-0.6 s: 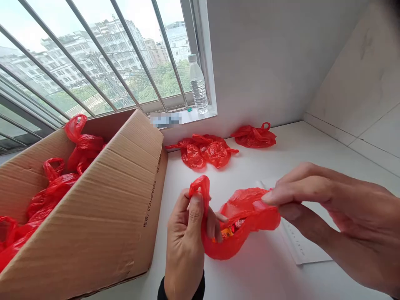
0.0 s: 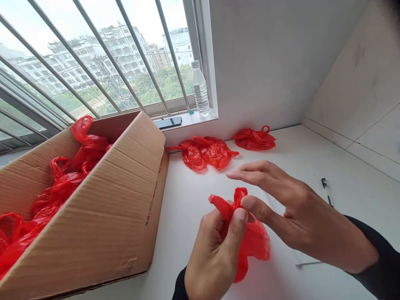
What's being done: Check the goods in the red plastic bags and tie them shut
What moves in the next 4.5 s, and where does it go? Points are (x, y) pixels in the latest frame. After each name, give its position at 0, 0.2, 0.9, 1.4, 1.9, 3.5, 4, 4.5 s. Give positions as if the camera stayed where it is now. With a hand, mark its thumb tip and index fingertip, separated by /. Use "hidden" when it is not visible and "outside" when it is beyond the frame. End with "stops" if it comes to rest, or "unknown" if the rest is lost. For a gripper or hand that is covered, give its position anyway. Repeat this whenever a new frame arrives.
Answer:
red plastic bag with goods: (248, 238) (245, 235) (248, 240) (247, 236) (233, 235) (221, 227) (234, 229) (236, 232)
left hand: (243, 208)/(246, 238) (226, 202)/(237, 225) (229, 223)/(242, 213) (227, 226)/(236, 201) (190, 233)/(198, 228) (217, 224)/(202, 210) unknown
right hand: (246, 203)/(229, 183) (247, 202)/(241, 202) (238, 206)/(225, 204) (245, 211)/(240, 213) (270, 225)/(273, 230) (237, 261)/(239, 260) (255, 220)/(248, 228) (265, 215)/(261, 228)

